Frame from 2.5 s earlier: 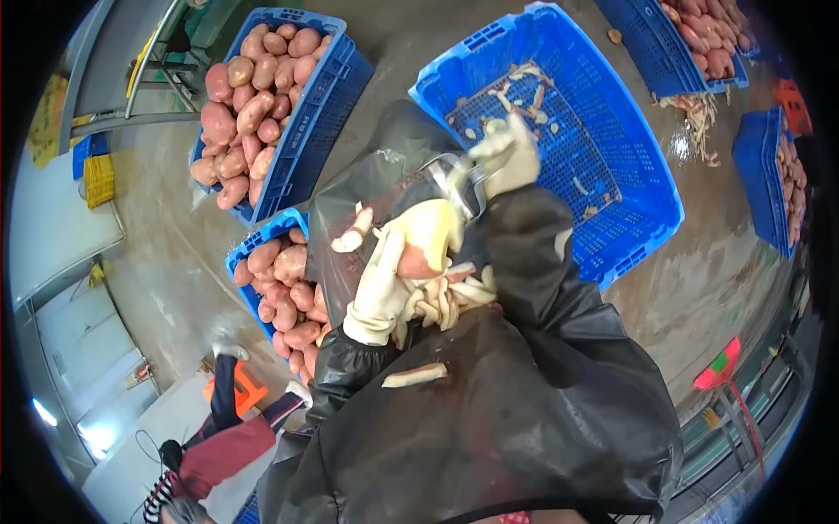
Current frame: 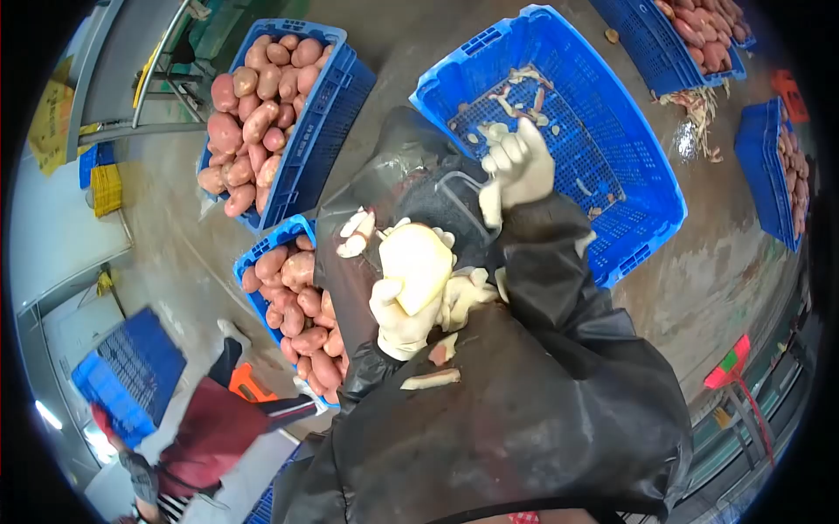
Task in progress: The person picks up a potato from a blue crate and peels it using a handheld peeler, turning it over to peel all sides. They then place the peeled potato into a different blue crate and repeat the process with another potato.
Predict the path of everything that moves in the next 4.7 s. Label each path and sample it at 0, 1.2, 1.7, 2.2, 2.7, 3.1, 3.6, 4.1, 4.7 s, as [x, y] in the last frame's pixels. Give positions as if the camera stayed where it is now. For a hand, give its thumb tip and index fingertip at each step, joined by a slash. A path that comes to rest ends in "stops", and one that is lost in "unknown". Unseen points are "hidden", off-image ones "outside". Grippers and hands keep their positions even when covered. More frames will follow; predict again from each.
metal handheld peeler: [464, 203] [466, 212] [465, 236] [457, 267] [468, 218] [466, 205] [419, 218] [422, 252] [394, 245]
oval red-skinned potato: [417, 266] [443, 273] [432, 276] [446, 282] [447, 282] [427, 280] [424, 264] hidden hidden
left hand: [395, 278]/[411, 222] [458, 306]/[448, 239] [417, 287]/[442, 243] [438, 289]/[444, 243] [468, 311]/[435, 257] [395, 278]/[432, 236] [393, 254]/[427, 235] [146, 267]/[143, 248] [302, 263]/[288, 262]
right hand: [514, 126]/[515, 151] [498, 133]/[507, 165] [504, 138]/[505, 168] [494, 133]/[505, 170] [490, 130]/[499, 157] [515, 111]/[522, 145] [470, 100]/[470, 136] [417, 151]/[424, 183] [405, 142]/[390, 180]

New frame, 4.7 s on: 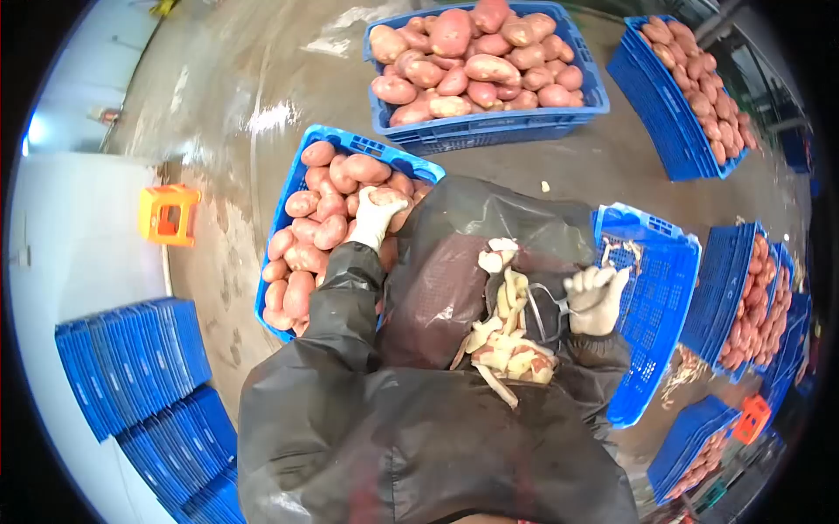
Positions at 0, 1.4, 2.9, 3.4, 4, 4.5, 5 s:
metal handheld peeler: [547, 310] [550, 347] [594, 347] [606, 324] [568, 354] [553, 354] [594, 349]
large long red-skinned potato: [391, 206] [577, 354] [556, 355] [554, 350] stops
left hand: [397, 204]/[383, 188] [568, 394]/[582, 325] [544, 392]/[552, 331] [546, 371]/[549, 330] [532, 391]/[550, 319] [537, 385]/[541, 329] [537, 387]/[547, 329]
right hand: [628, 272]/[602, 282] [630, 311]/[620, 322] [655, 316]/[639, 332] [644, 316]/[633, 326] [631, 306]/[618, 320] [647, 313]/[631, 318] [647, 301]/[634, 318]

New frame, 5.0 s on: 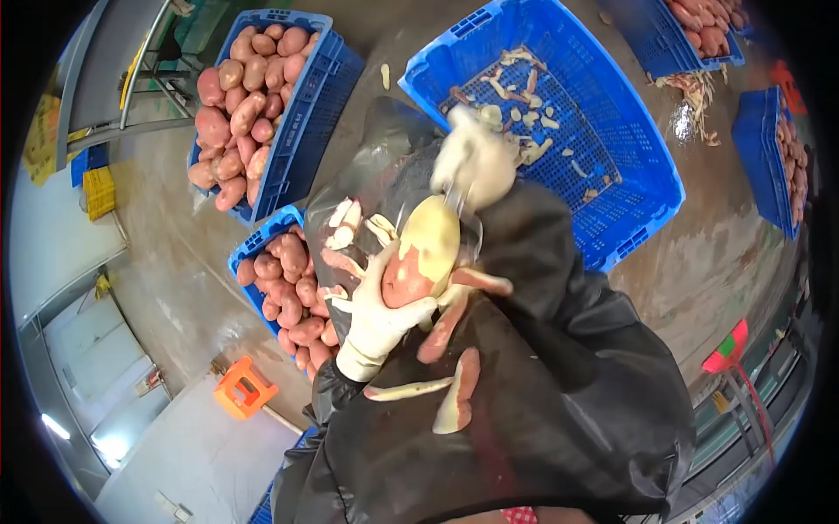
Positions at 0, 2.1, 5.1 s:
metal handheld peeler: [458, 216] [430, 267] [421, 249]
large long red-skinned potato: [422, 253] [401, 273] [409, 253]
left hand: [432, 305]/[397, 247] [325, 326]/[326, 336] [415, 290]/[384, 221]
right hand: [462, 112]/[469, 142] [466, 139]/[470, 165] [469, 119]/[470, 133]

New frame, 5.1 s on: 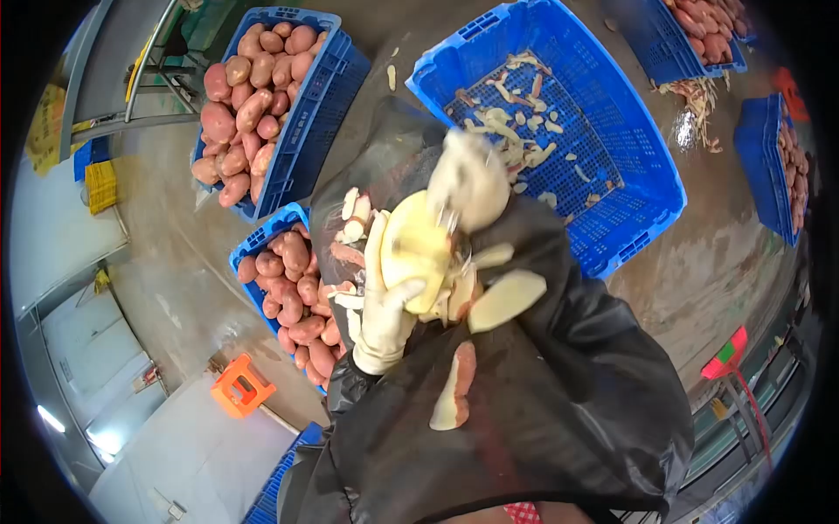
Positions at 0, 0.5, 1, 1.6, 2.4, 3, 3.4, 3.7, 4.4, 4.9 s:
metal handheld peeler: [427, 246] [448, 192] [442, 171] [442, 231] [452, 163] [515, 143] [459, 169] [429, 187] [442, 176] [473, 193]
large long red-skinned potato: [416, 250] [411, 247] [403, 245] [427, 238] [406, 237] [184, 231] hidden hidden hidden hidden
small red-skinned potato: hidden hidden hidden hidden hidden hidden hidden [277, 315] [280, 303] [453, 221]
left hand: [422, 286]/[391, 219] [376, 261]/[411, 243] [368, 255]/[411, 246] [433, 260]/[399, 202] [418, 267]/[410, 205] [156, 201]/[208, 163] [278, 168]/[278, 152] [334, 235]/[330, 223] [294, 302]/[271, 288] [479, 245]/[444, 198]
right hand: [477, 119]/[478, 133] [485, 117]/[490, 149] [475, 98]/[479, 130] [538, 101]/[507, 142] [508, 91]/[495, 122] [571, 60]/[560, 90] [436, 110]/[439, 123] [413, 209]/[394, 172] [432, 129]/[425, 119] [520, 98]/[500, 125]

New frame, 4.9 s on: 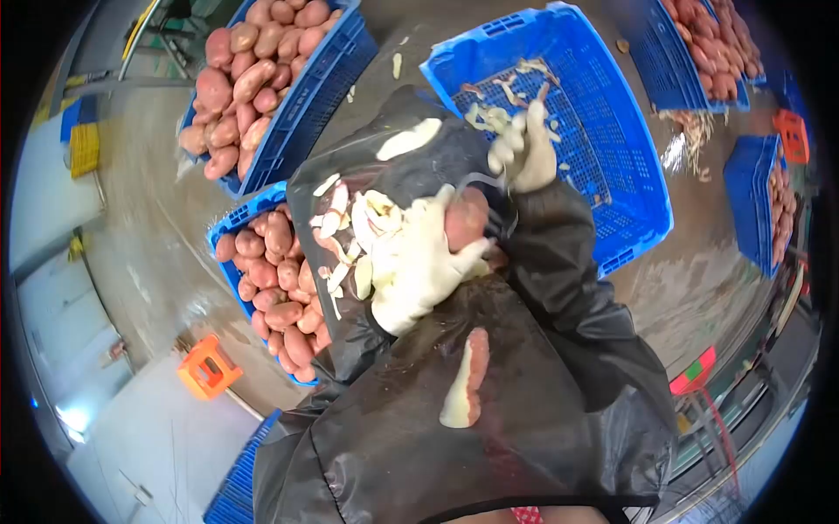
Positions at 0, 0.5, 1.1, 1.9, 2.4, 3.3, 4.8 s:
metal handheld peeler: [482, 194] [476, 171] [456, 196] [450, 162] [466, 158] [466, 174] [467, 187]
small red-skinned potato: [464, 220] [449, 223] [439, 214] [420, 207] [426, 207] [422, 222] [445, 230]
left hand: [486, 247]/[456, 196] [477, 250]/[444, 195] [416, 209]/[430, 186] [444, 229]/[417, 178] [434, 216]/[424, 175] [417, 228]/[435, 206] [459, 262]/[457, 215]
right hand: [543, 107]/[520, 131] [539, 105]/[521, 128] [521, 101]/[505, 127] [499, 87]/[487, 120] [521, 88]/[507, 120] [516, 87]/[512, 119] [535, 114]/[525, 142]

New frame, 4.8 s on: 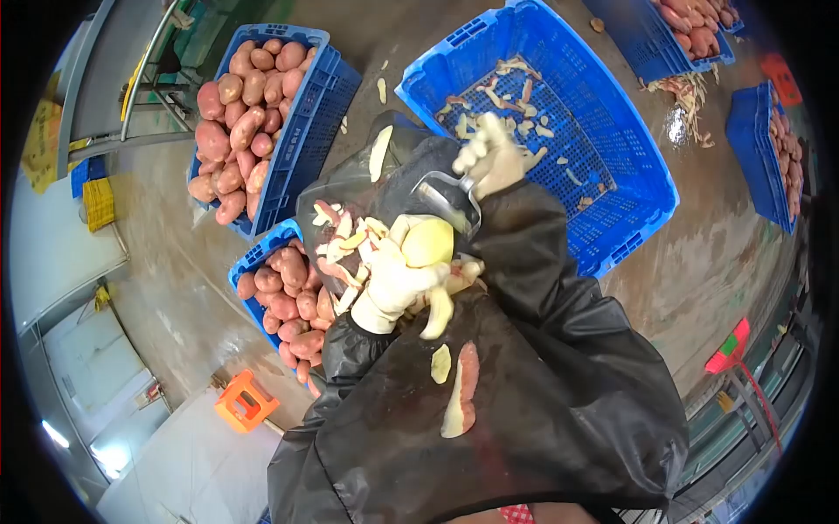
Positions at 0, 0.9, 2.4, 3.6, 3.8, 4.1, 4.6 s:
metal handheld peeler: [448, 200] [431, 239] [437, 244] [433, 245] [432, 258] [437, 224] [428, 218]
small red-skinned potato: [427, 245] [413, 253] [418, 254] [431, 260] [426, 260] [426, 256] [409, 259]
left hand: [445, 274]/[437, 229] [436, 275]/[413, 225] [440, 287]/[424, 226] [391, 256]/[418, 227] [455, 296]/[435, 235] [449, 288]/[433, 233] [419, 289]/[424, 237]
right hand: [503, 116]/[496, 145] [457, 130]/[455, 163] [461, 121]/[457, 156] [468, 128]/[462, 154] [440, 138]/[443, 172] [461, 122]/[462, 153] [482, 117]/[463, 144]

